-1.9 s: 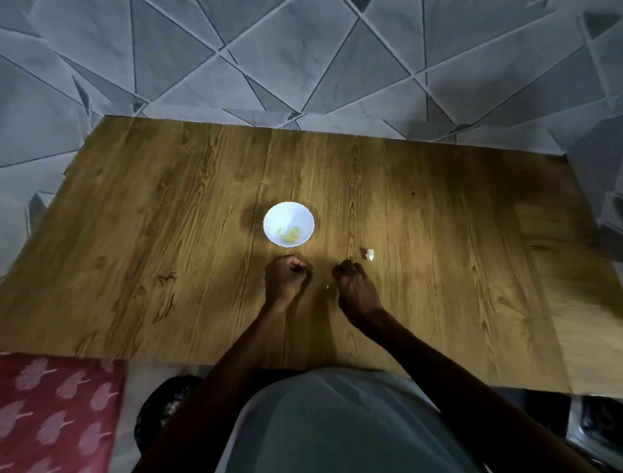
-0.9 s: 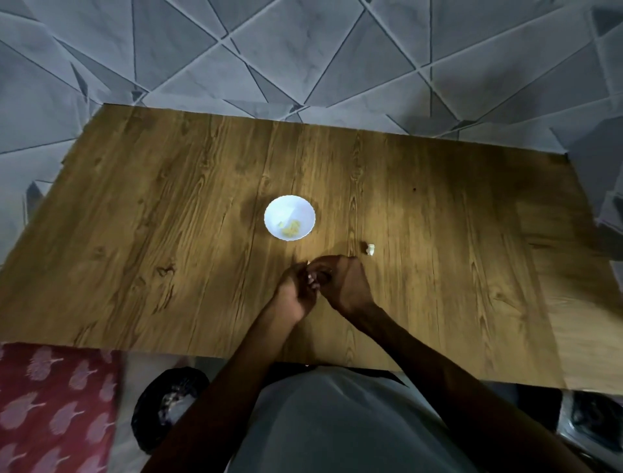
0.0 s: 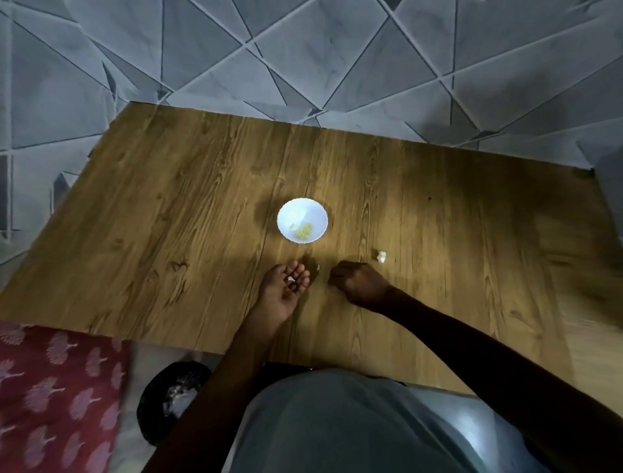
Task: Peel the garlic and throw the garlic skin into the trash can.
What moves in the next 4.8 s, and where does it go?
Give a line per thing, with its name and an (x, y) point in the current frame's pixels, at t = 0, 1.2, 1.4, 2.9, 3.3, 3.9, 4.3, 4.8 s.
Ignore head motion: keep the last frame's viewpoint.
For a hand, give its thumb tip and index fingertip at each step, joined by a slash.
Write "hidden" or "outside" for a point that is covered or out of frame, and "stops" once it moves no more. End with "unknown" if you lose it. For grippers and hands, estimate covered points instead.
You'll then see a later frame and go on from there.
garlic skin scraps: (292, 282) (306, 284) (298, 289) (103, 432) hidden hidden hidden hidden
left hand: (287, 268)/(300, 265) (302, 270)/(317, 267) (296, 276)/(311, 273) (94, 429)/(103, 417) (136, 424)/(157, 403) (116, 431)/(119, 425) (47, 450)/(55, 437) (206, 332)/(213, 329)
right hand: (335, 285)/(335, 287) (358, 276)/(351, 273) (353, 281)/(350, 279) (90, 434)/(87, 442) unknown

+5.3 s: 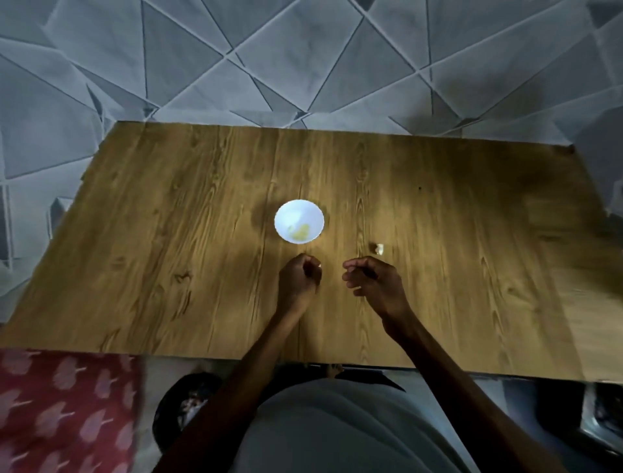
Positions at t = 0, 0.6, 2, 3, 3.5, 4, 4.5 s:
left hand: (317, 270)/(321, 268) (308, 228)/(314, 229) (367, 253)/(363, 248) (365, 252)/(368, 246) (365, 255)/(366, 248) (357, 255)/(364, 249) (364, 252)/(366, 249)
right hand: (354, 271)/(345, 266) (362, 246)/(355, 243) (378, 251)/(373, 244) stops

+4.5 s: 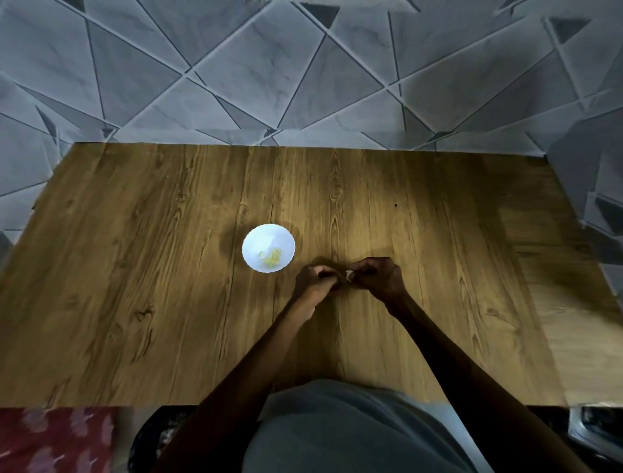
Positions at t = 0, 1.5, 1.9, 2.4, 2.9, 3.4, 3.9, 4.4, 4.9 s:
left hand: (339, 277)/(341, 274) (317, 314)/(312, 286) (319, 306)/(324, 301) (316, 310)/(320, 296) (316, 320)/(311, 287) (317, 308)/(319, 294) (329, 304)/(332, 305) (328, 303)/(329, 303) (326, 310)/(327, 308)
right hand: (350, 276)/(351, 270) (345, 305)/(344, 296) (335, 301)/(333, 302) (332, 306)/(334, 305) (339, 313)/(340, 297) (339, 306)/(337, 305) (346, 307)/(338, 302) (348, 306)/(338, 305) (344, 311)/(339, 310)

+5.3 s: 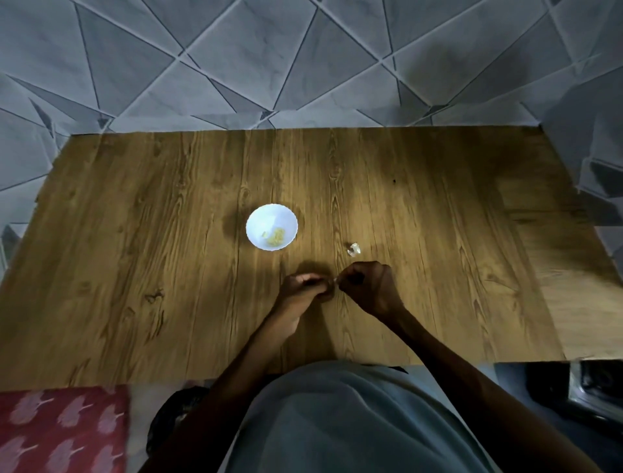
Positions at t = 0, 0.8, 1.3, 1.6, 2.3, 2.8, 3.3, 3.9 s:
small garlic clove: (335, 280) (335, 278) (341, 275) (342, 271) (326, 266) stops
garlic skin scraps: hidden hidden hidden hidden (339, 287) (331, 287) (322, 286) (305, 285)
left hand: (329, 283)/(332, 279) (329, 277)/(335, 280) (330, 290)/(329, 295) (333, 278)/(335, 276) (314, 287)/(315, 285) (309, 285)/(315, 283) (317, 270)/(332, 264) (304, 266)/(317, 262)
right hand: (341, 280)/(340, 281) (344, 275)/(340, 277) (347, 274)/(343, 280) (350, 272)/(343, 278) (354, 270)/(345, 266) (341, 311)/(337, 296) (330, 281)/(321, 277) (362, 259)/(357, 259)

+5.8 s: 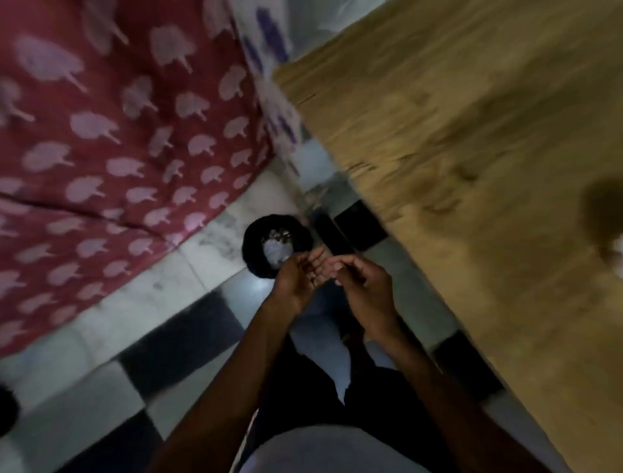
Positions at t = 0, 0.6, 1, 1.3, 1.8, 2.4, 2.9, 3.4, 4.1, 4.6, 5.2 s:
left hand: (308, 258)/(322, 256) (246, 241)/(261, 241) (247, 236)/(257, 236) (254, 238)/(264, 235) (476, 301)/(494, 304) outside outside outside outside outside outside
right hand: (338, 270)/(328, 267) (269, 239)/(275, 243) (261, 242)/(262, 243) (269, 255)/(263, 250) (537, 332)/(532, 319) outside outside outside outside outside outside

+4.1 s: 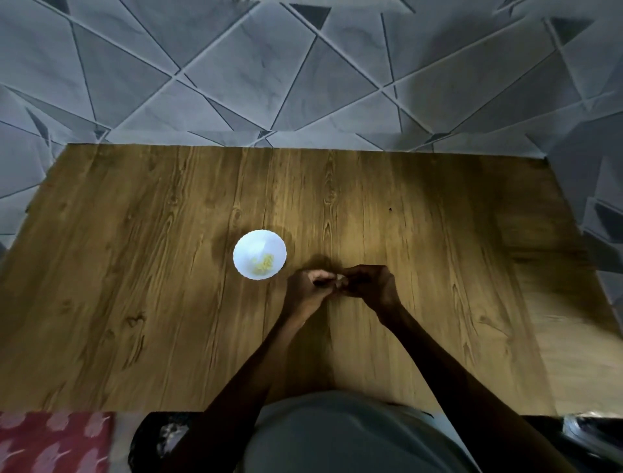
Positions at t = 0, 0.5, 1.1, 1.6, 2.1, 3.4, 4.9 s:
left hand: (340, 282)/(337, 277) (342, 279)/(339, 274) (337, 278)/(338, 276) (332, 284)/(335, 285) (335, 284)/(336, 278) (326, 295)/(326, 288) (334, 296)/(336, 294)

